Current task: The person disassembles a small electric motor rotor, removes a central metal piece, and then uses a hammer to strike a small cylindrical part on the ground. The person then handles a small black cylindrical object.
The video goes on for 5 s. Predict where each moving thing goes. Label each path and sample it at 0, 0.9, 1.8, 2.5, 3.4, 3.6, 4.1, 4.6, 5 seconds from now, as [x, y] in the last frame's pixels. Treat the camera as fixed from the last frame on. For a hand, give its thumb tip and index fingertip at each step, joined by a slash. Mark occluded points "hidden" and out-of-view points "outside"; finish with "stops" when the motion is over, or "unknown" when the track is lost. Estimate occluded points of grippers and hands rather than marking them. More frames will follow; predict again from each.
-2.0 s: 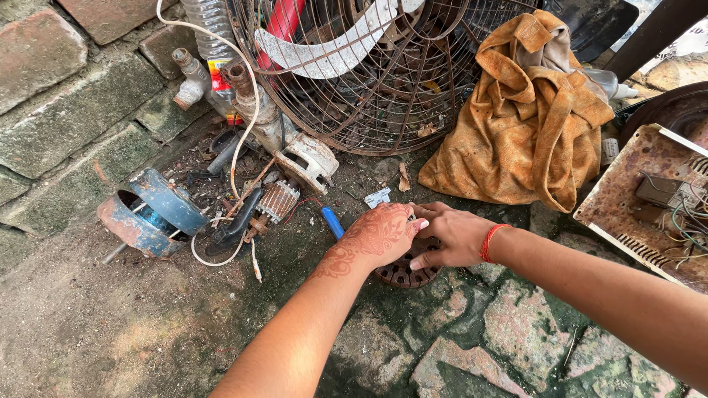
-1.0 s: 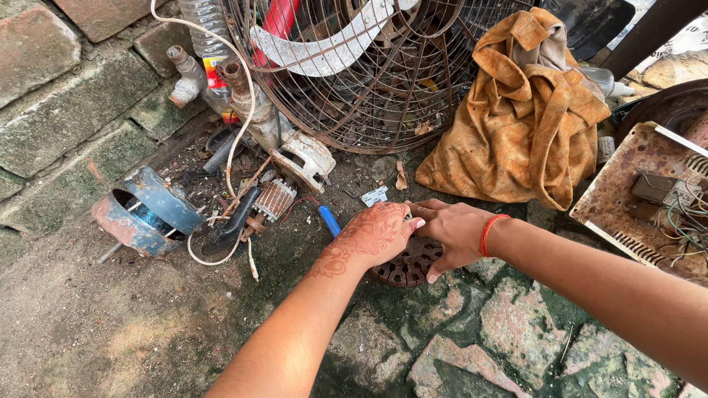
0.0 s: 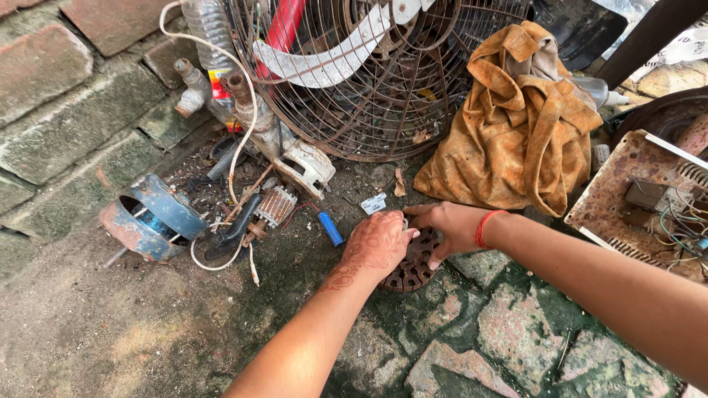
left hand: [418, 232]/[396, 229] [415, 231]/[407, 220] [420, 228]/[408, 218] [417, 230]/[406, 219] [416, 230]/[411, 216] [417, 230]/[413, 214] [418, 230]/[406, 220] stops
right hand: [435, 268]/[413, 231] [409, 290]/[412, 202] [418, 293]/[417, 209] [414, 269]/[430, 223] [431, 284]/[421, 219] [433, 282]/[438, 236] [422, 259]/[432, 233] [444, 271]/[448, 231] [423, 254]/[437, 236]

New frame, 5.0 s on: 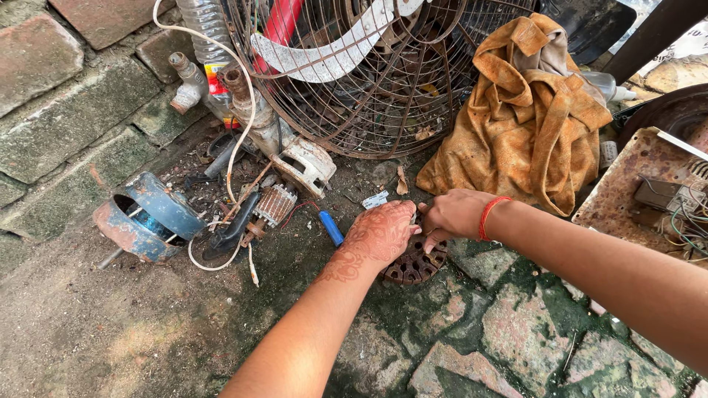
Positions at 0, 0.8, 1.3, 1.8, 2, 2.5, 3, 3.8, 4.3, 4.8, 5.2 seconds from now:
right hand: [426, 253]/[439, 234] [434, 243]/[419, 202] [419, 289]/[412, 205] [396, 296]/[417, 230] [397, 292]/[420, 231] [398, 272]/[417, 230] [410, 277]/[414, 221] [414, 261]/[420, 229] [441, 287]/[424, 217] [433, 277]/[418, 216] [422, 257]/[427, 225]

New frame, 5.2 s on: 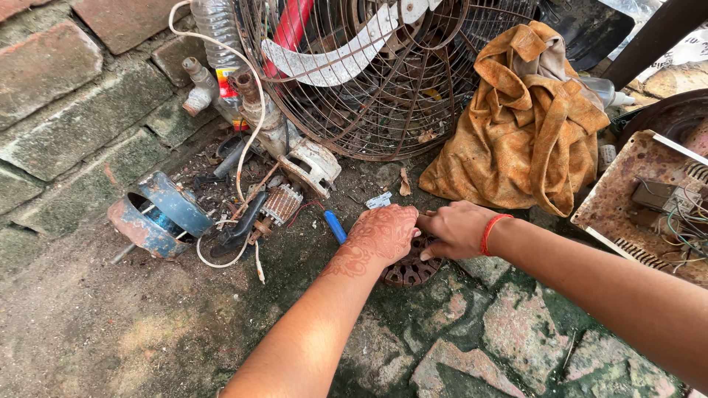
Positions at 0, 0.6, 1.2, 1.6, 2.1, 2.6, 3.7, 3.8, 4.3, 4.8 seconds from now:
rusty slotted motor rotor disc with shaft: [409, 260] [408, 259] [405, 245] [407, 249] [408, 253] [409, 251] [407, 258] [406, 259] [407, 261] [405, 250]
left hand: [418, 232]/[407, 225] [424, 227]/[409, 222] [384, 260]/[378, 211] [395, 280]/[396, 211] [400, 281]/[397, 220] [418, 274]/[401, 203] [421, 230]/[414, 220] [420, 231]/[412, 221] [423, 233]/[414, 224] [380, 245]/[369, 214]
right hand: [424, 257]/[429, 225] [434, 258]/[418, 214] [429, 269]/[411, 204] [416, 277]/[404, 205] [415, 279]/[403, 217] [425, 269]/[424, 228] [428, 272]/[427, 252] [428, 271]/[424, 250] [424, 277]/[422, 250] [435, 230]/[418, 194]

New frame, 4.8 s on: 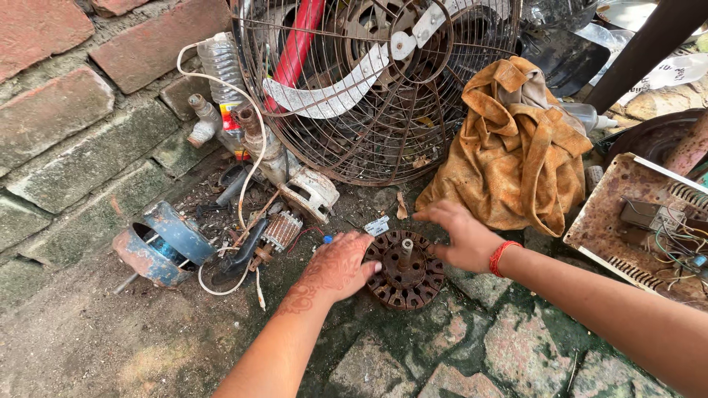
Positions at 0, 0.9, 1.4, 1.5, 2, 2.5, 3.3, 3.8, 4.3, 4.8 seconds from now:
rusty slotted motor rotor disc with shaft: [405, 270] [407, 271] [408, 273] [409, 274] [410, 268] [396, 269] [425, 220] [416, 224] [417, 229] [414, 248]
left hand: [380, 266]/[369, 236] [394, 250]/[387, 234] [389, 251]/[395, 244] [389, 251]/[394, 245] [379, 252]/[384, 230] [355, 242]/[342, 246] [378, 205]/[378, 235] [373, 201]/[371, 208] [383, 203]/[382, 247] [390, 227]/[376, 265]
right hand: [433, 250]/[415, 215] [418, 251]/[417, 241] [416, 247]/[415, 244] [416, 248]/[415, 245] [434, 222]/[430, 222] [403, 279]/[398, 260] [473, 213]/[459, 227] [446, 232]/[437, 240] [440, 237]/[445, 228] [437, 246]/[436, 260]

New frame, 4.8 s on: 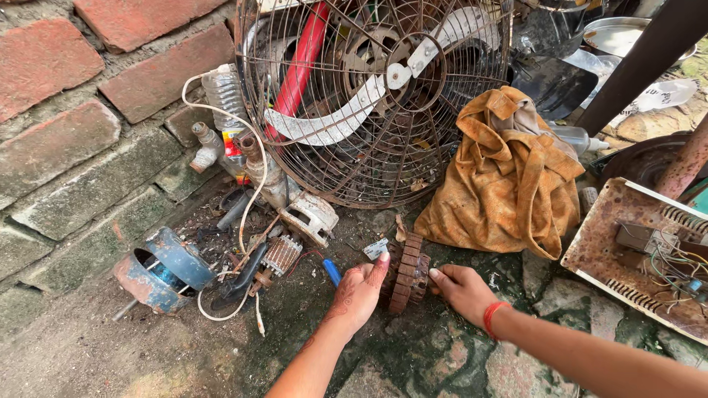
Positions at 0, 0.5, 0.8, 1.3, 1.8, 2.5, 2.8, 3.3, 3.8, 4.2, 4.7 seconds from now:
rusty slotted motor rotor disc with shaft: [408, 273] [406, 278] [403, 282] [404, 277] [404, 277] [403, 278] [412, 265] [438, 238] outside outside outside
left hand: [383, 254]/[371, 291] [386, 269]/[375, 293] [389, 285]/[377, 292] [386, 276]/[381, 264] [391, 283]/[391, 278] [398, 259]/[358, 241] [421, 286]/[378, 246] [445, 226]/[399, 206] [462, 195]/[437, 181] [447, 201]/[424, 187] [373, 206]/[358, 194]
right hand: [430, 271]/[431, 285] [425, 278]/[433, 299] [423, 281]/[435, 300] [426, 276]/[437, 296] [425, 276]/[439, 298] [419, 275]/[430, 289] [426, 292]/[430, 285] [454, 247]/[463, 237] outside outside outside

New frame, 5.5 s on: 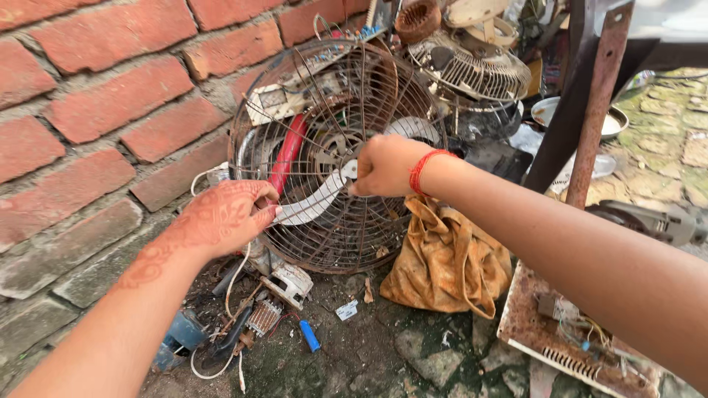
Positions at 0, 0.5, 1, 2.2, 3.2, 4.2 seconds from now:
rusty slotted motor rotor disc with shaft: [581, 253] [535, 248] hidden hidden hidden hidden
rusty wire fan grille: [337, 158] [337, 158] [311, 165] [323, 150] [331, 146] [331, 148]
left hand: [277, 211]/[273, 197] [234, 181]/[229, 174] [219, 200]/[212, 198] [241, 227]/[241, 206] [234, 232]/[227, 219] [216, 200]/[225, 213]
right hand: [356, 192]/[369, 185] [361, 126]/[377, 121] [261, 152]/[285, 161] [239, 198]/[234, 178] [249, 203]/[238, 177] [241, 205]/[238, 184]

